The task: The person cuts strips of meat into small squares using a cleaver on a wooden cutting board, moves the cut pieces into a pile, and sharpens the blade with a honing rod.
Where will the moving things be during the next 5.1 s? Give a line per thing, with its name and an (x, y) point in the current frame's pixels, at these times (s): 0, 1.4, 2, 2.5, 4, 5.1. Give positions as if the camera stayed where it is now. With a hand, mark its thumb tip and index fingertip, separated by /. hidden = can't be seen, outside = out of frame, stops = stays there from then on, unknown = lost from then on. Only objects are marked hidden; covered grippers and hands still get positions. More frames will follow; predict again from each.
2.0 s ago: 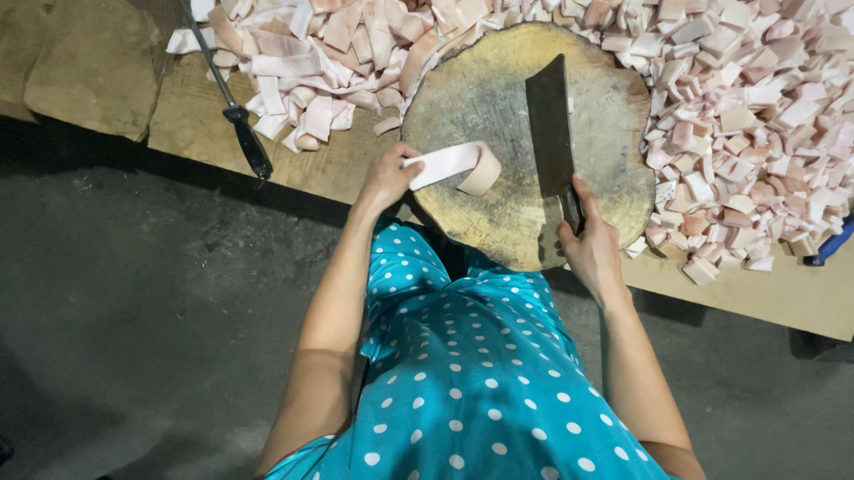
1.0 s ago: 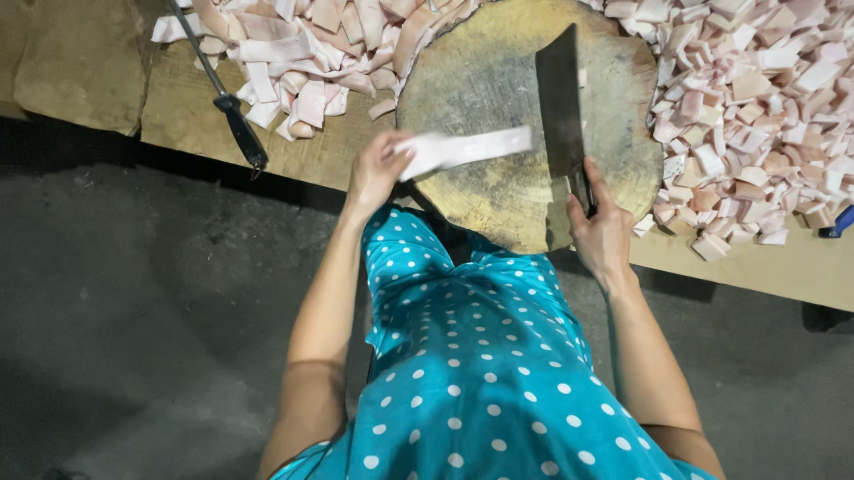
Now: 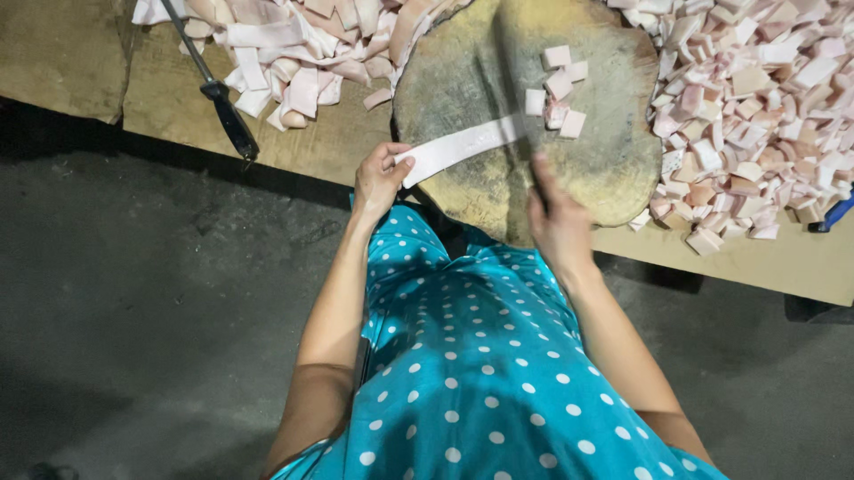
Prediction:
steel cleaver: (515, 100) (582, 80) (541, 85) (543, 90) (538, 106) (547, 91)
long pale pork skin strip: (460, 143) (471, 138) (472, 132) (473, 130) hidden hidden
left hand: (411, 160)/(409, 149) (449, 144)/(441, 136) (461, 130)/(453, 124) (460, 121)/(459, 113) (405, 37)/(399, 36) (410, 141)/(406, 142)
right hand: (539, 190)/(549, 150) (567, 180)/(598, 142) (541, 185)/(564, 148) (543, 188)/(568, 152) (547, 197)/(566, 158) (559, 180)/(583, 141)

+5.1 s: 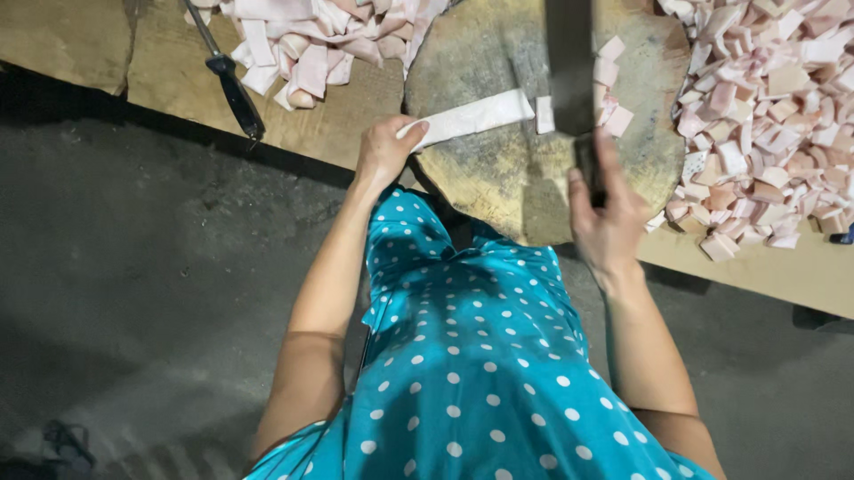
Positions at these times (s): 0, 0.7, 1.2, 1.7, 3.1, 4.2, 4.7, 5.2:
steel cleaver: (572, 80) (585, 77) (595, 77) (601, 76) (515, 98) (509, 101) (581, 79) (567, 76)
long pale pork skin strip: (467, 119) (469, 124) (472, 123) (473, 128) (477, 135) hidden hidden hidden
small heap of pork skin squares: (607, 91) (607, 91) (607, 91) (607, 91) (607, 91) (550, 88) (594, 82) (594, 82)
left hand: (424, 127)/(419, 127) (435, 130)/(429, 127) (446, 127)/(438, 123) (457, 129)/(448, 128) (460, 128)/(457, 121) outside outside (460, 112)/(457, 100)
right hand: (577, 175)/(607, 135) (566, 175)/(596, 141) (572, 173)/(606, 137) (574, 178)/(611, 140) (540, 199)/(552, 157) (534, 198)/(544, 159) (585, 176)/(612, 134) (576, 174)/(598, 127)

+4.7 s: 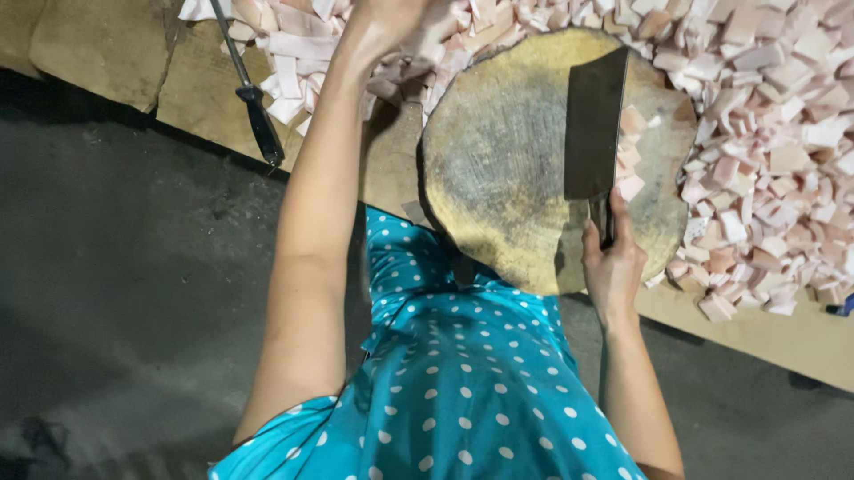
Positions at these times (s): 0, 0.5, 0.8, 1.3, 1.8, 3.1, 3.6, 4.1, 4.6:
steel cleaver: (594, 136) (581, 133) (609, 125) (618, 125) (618, 131) (544, 133) (545, 132) (579, 146) (589, 137)
pale pork skin strip: hidden (504, 148) (495, 149) (497, 153) (503, 158) (498, 166) (496, 170) hidden hidden
small heap of pork skin squares: (630, 153) (630, 153) (630, 153) (630, 153) (630, 153) (630, 153) (630, 153) (617, 142) (615, 137)
left hand: outside/(422, 1) (477, 153)/(474, 141) (468, 153)/(456, 143) (481, 157)/(474, 151) (494, 157)/(485, 152) (486, 163)/(482, 162) (457, 148)/(460, 132) (443, 32)/(456, 9) (473, 36)/(473, 24)
right hand: (592, 225)/(620, 189) (583, 222)/(607, 182) (591, 210)/(635, 181) (597, 211)/(634, 174) (596, 221)/(632, 186) (543, 227)/(561, 194) (555, 232)/(579, 196) (580, 236)/(602, 204) (591, 230)/(619, 195)

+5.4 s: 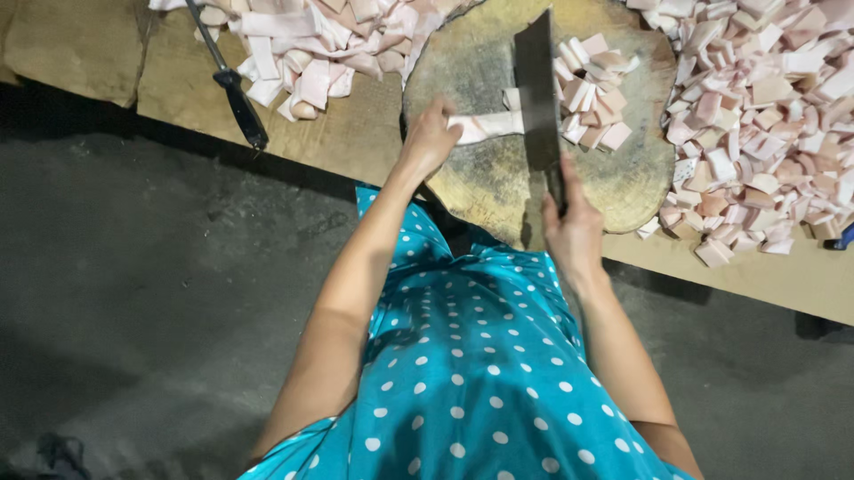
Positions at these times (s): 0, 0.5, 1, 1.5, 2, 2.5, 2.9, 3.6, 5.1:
steel cleaver: (538, 101) (546, 93) (593, 87) (575, 91) (548, 92) (508, 101) (455, 126) (561, 102) (487, 100)
narrow pale pork skin strip: (487, 127) (484, 136) (482, 136) (481, 139) (485, 140) (477, 147) hidden hidden hidden
pale pork skin strip: hidden hidden hidden hidden hidden hidden hidden outside (474, 136)
small heap of pork skin squares: (591, 93) (591, 93) (591, 93) (591, 93) (591, 93) (591, 93) (591, 93) (599, 80) (576, 83)
left hand: (455, 122)/(445, 106) (454, 141)/(447, 132) (457, 139)/(449, 136) (466, 142)/(457, 138) (473, 139)/(471, 133) (471, 143)/(469, 132) (392, 95)/(394, 78) outside (463, 137)/(458, 129)
right hand: (549, 196)/(570, 150) (549, 185)/(569, 150) (575, 183)/(608, 148) (566, 194)/(594, 155) (557, 191)/(580, 150) (532, 181)/(550, 138) (499, 213)/(506, 174) (571, 198)/(597, 154) (519, 182)/(533, 143)

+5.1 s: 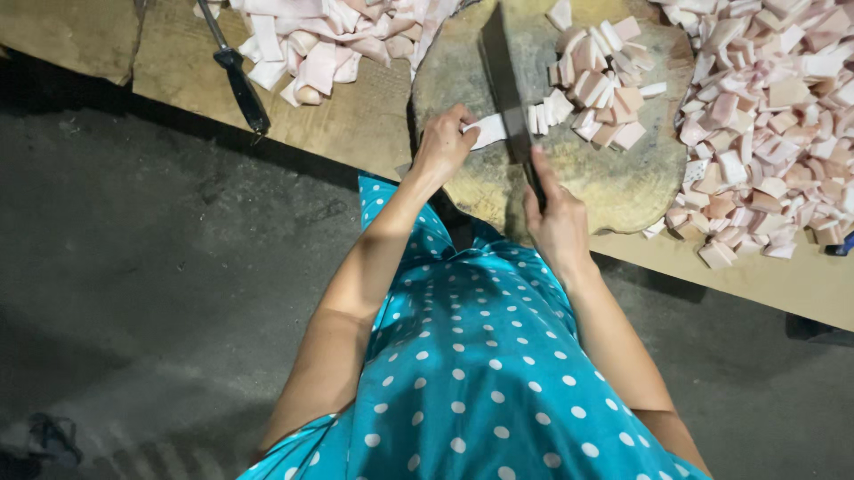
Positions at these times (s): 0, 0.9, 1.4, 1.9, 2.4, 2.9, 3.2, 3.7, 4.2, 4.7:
steel cleaver: (508, 96) (539, 80) (527, 101) (576, 90) (580, 90) (574, 88) (608, 47) (603, 54) (573, 64) (542, 71)
pork skin strip with pink patch: hidden hidden hidden outside (518, 26) (478, 86) (472, 90) (474, 98) (473, 107) (475, 118)
left hand: (476, 132)/(471, 122) (484, 135)/(479, 123) outside outside (510, 26)/(518, 33) (432, 100)/(424, 96) (433, 100)/(428, 90) (445, 105)/(445, 94) (451, 113)/(448, 105) (461, 120)/(456, 110)
right hand: (537, 183)/(554, 143) (548, 181)/(569, 137) (551, 197)/(562, 158) (587, 182)/(611, 143) (587, 180)/(613, 140) (582, 179)/(607, 133) (588, 127)/(629, 92) (589, 141)/(626, 95) (580, 151)/(605, 107) (555, 164)/(573, 118)

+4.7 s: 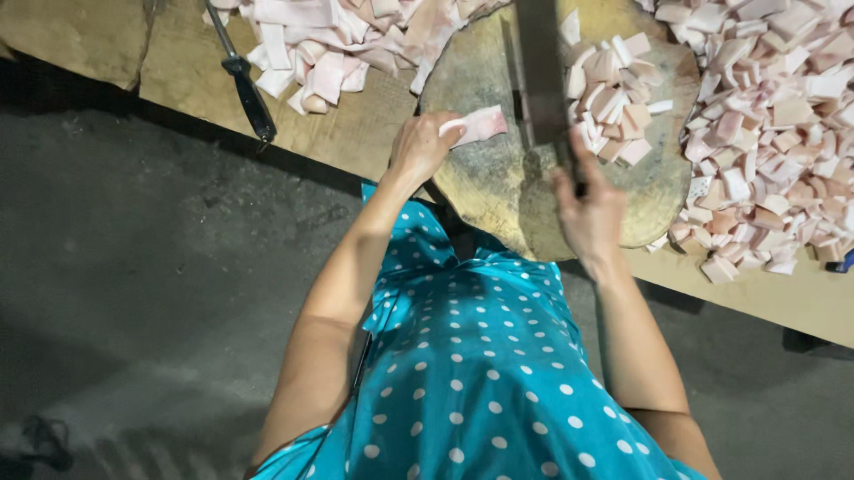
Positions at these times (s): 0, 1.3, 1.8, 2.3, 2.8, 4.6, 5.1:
steel cleaver: (543, 83) (591, 72) (561, 83) (534, 90) (482, 102) (543, 102) (577, 98)
pork skin strip with pink patch: (475, 127) (497, 129) (500, 129) (464, 149) (461, 149) hidden hidden
small heap of pork skin squares: (610, 99) (610, 99) (610, 99) (610, 99) (610, 99) (597, 86) (626, 83)
left hand: (461, 129)/(457, 119) (483, 132)/(481, 123) (490, 122)/(489, 119) (451, 162)/(445, 144) (450, 162)/(447, 134) outside outside
right hand: (555, 176)/(574, 130) (590, 163)/(624, 121) (564, 180)/(583, 136) (552, 183)/(566, 139) (509, 197)/(515, 156) (562, 197)/(567, 154) (576, 188)/(606, 133)

